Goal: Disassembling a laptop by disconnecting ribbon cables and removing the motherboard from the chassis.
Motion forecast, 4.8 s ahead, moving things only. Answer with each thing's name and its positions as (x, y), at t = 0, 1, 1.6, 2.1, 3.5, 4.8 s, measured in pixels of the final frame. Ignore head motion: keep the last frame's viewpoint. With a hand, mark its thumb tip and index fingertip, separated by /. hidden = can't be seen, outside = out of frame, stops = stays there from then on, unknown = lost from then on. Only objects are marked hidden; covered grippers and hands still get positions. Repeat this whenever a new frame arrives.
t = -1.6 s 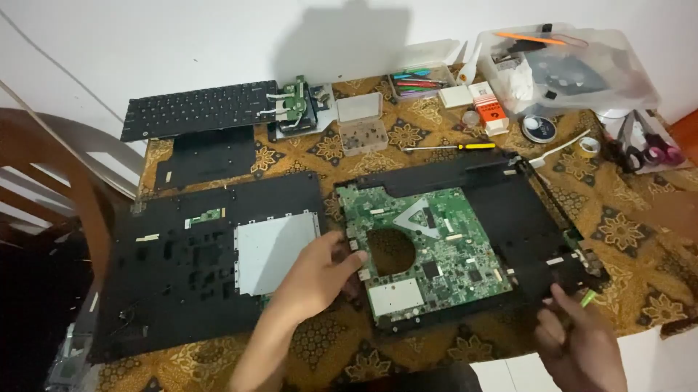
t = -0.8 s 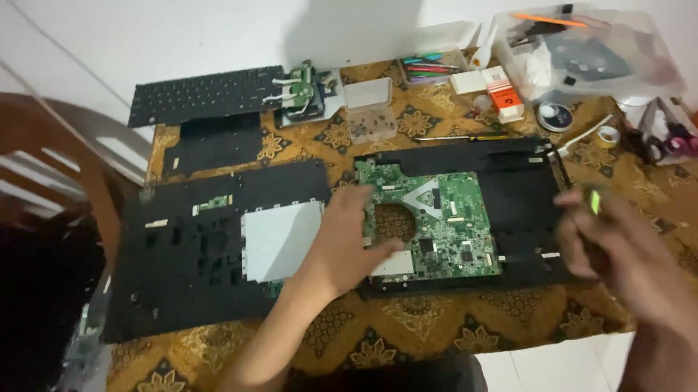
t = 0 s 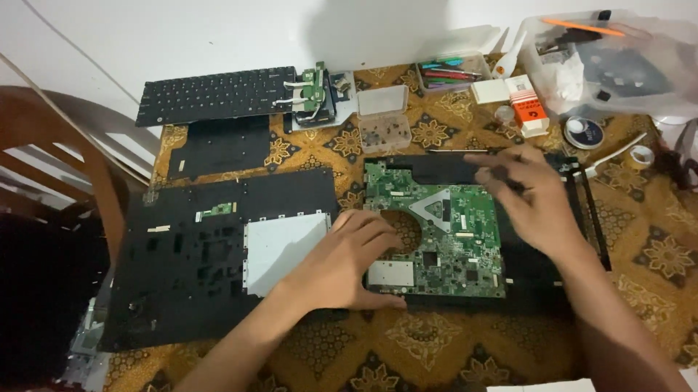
green precision screwdriver: (513, 183) (488, 178) (510, 175) (517, 183) (525, 213) (450, 286)
left hand: (405, 305)/(403, 246) (377, 238)/(376, 215) (342, 237)/(375, 240) (342, 239)/(371, 249) (403, 299)/(405, 240) (397, 303)/(398, 256)
right hand: (480, 176)/(469, 164) (487, 176)/(522, 149) (517, 158)/(546, 143) (517, 160)/(544, 134) (527, 195)/(560, 179) (438, 289)/(460, 282)

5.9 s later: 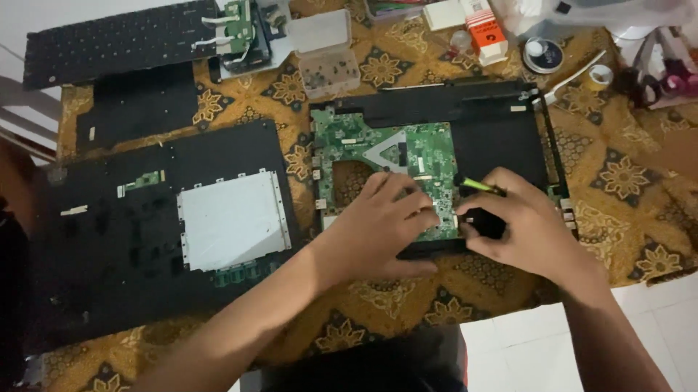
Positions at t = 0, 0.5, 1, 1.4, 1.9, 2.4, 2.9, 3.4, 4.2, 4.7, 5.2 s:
green precision screwdriver: (487, 189) (474, 184) (475, 188) (477, 191) (479, 191) (482, 190) (502, 164) (485, 134) (495, 132) stops
yellow and black screwdriver: (440, 84) (440, 84) (440, 84) (440, 84) (440, 84) (440, 84) (440, 84) (440, 84) (423, 87) (434, 45) (420, 41)
left hand: (436, 271)/(433, 221) (437, 263)/(446, 231) (439, 263)/(447, 230) (437, 262)/(444, 230) (435, 260)/(445, 228) (435, 261)/(445, 228) (435, 262)/(442, 226) (439, 257)/(438, 214) (431, 265)/(435, 215) (432, 262)/(433, 213) (434, 254)/(431, 212)
right hand: (468, 231)/(459, 209) (464, 228)/(461, 213) (465, 229)/(462, 214) (462, 231)/(460, 208) (462, 227)/(460, 209) (464, 221)/(458, 210) (473, 207)/(470, 184) (501, 151)/(484, 147) (426, 86)/(417, 89) (439, 44)/(427, 46) (430, 49)/(420, 38)

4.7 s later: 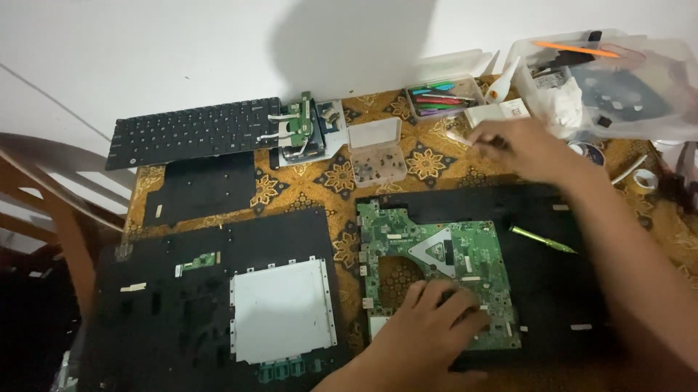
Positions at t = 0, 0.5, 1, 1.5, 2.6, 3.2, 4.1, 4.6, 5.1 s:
yellow and black screwdriver: (476, 144) (461, 138) (444, 140) stops
white toothbrush: (627, 172) (627, 172) (606, 188) (614, 190) (627, 185) stops
left hand: (488, 381)/(486, 322) (492, 373)/(484, 320) (497, 374)/(489, 323) (501, 370)/(493, 325) (504, 369)/(473, 349) (486, 365)/(466, 347) (491, 372)/(474, 344) (489, 369)/(470, 339) (486, 370)/(474, 338)
right hand: (482, 146)/(471, 148) (473, 150)/(463, 139) (609, 156)/(599, 150) (599, 206)/(584, 188) (610, 198)/(596, 197) (600, 214)/(605, 210) (673, 155)/(670, 166) (461, 97)/(474, 90) (461, 95)/(460, 85)

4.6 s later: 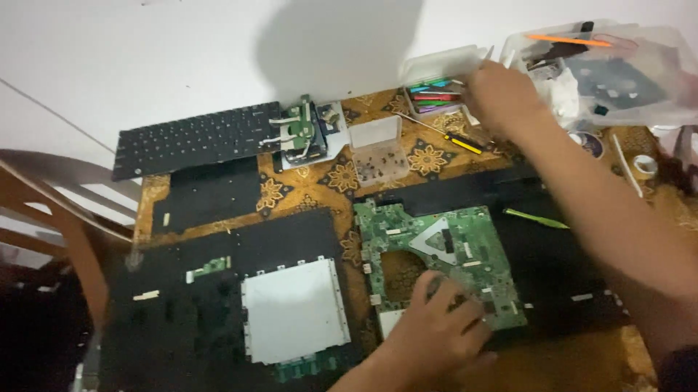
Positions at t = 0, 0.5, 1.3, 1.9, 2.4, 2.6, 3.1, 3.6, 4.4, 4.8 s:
metal tweezers: hidden hidden (555, 251) (570, 230) (538, 257) (536, 259) (541, 260) (539, 263) stops
flat metal pry tool: hidden hidden (512, 273) (501, 276) (484, 347) (489, 350) (486, 353) (487, 353) (483, 357) (482, 358)
left hand: (497, 355)/(478, 327) (494, 357)/(481, 326) (531, 319)/(504, 290) (523, 300)/(517, 298) (510, 339)/(508, 338) (510, 341)/(506, 341) (507, 345)/(516, 333) stops
right hand: (458, 91)/(470, 85) (457, 89)/(456, 80) (550, 257)/(545, 256) (561, 227)/(537, 254) (526, 279)/(527, 271) (527, 289)/(522, 273) (528, 289)/(523, 289) (525, 291)/(522, 286) (524, 291)/(520, 285) (522, 290)/(516, 288)

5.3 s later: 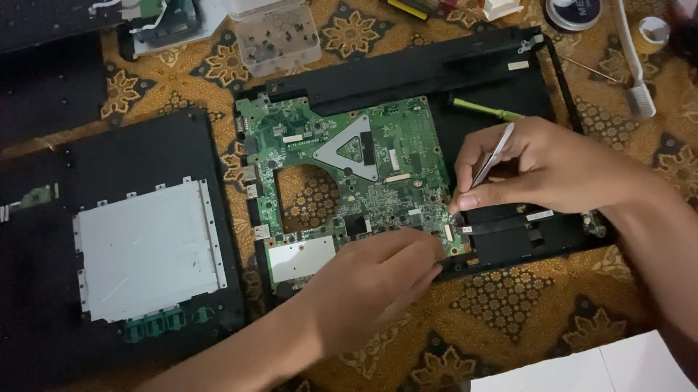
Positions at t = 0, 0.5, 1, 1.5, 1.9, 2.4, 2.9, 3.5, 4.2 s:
metal tweezers: (486, 166) (486, 164) (478, 164) (487, 136) (499, 127) (475, 118) (492, 203) (513, 308) (511, 306)
flat metal pry tool: hidden hidden hidden (405, 295) (401, 294) (397, 286) (367, 236) (388, 177) (355, 160)
left hand: (435, 275)/(440, 260) (436, 272)/(442, 258) (431, 240)/(418, 281) (437, 274)/(442, 263) (446, 273)/(432, 270) (435, 263)/(449, 249) (421, 227)/(443, 221) (449, 186)/(439, 203) (422, 128)/(412, 160)
right hand: (467, 203)/(457, 205) (464, 204)/(459, 204) (463, 207)/(456, 199) (466, 163)/(465, 168) (490, 147)/(454, 152) (512, 124)/(483, 120) (605, 160)/(586, 170) (490, 279)/(484, 271) (482, 281)/(478, 272)

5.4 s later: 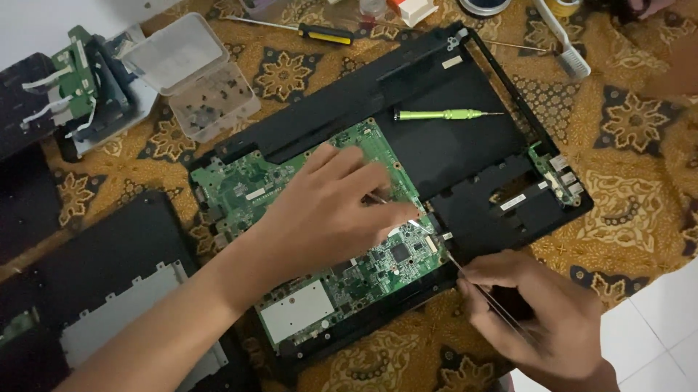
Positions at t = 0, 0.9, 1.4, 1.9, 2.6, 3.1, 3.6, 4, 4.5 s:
black laptop chassis with green motherboard: (385, 185) (385, 185) (385, 185) (391, 198) (430, 254) (411, 231) (383, 193) (378, 186) (378, 186)
metal tweezers: (496, 305) (495, 297) (624, 265) (638, 219) (576, 110) (532, 35) (529, 20) (556, 78) (530, 129)
flat metal pry tool: (397, 211) (402, 207) (342, 119) (266, 150) (274, 248) (267, 308) (234, 249) hidden hidden
left hand: (385, 193)/(408, 213) (404, 205)/(414, 220) (345, 126)/(320, 123) (274, 170)/(237, 155) (318, 314)/(269, 298) (313, 368)/(280, 359) (287, 308)/(242, 260) (316, 235)/(315, 224) (387, 165)/(420, 144)
right hand: (465, 292)/(464, 276) (460, 283)/(461, 271) (598, 215)/(611, 242) (574, 197)/(622, 222) (583, 107)/(667, 103) (479, 79)/(533, 59) (475, 29)/(520, 37) (562, 52)/(556, 94) (493, 153)/(480, 144)

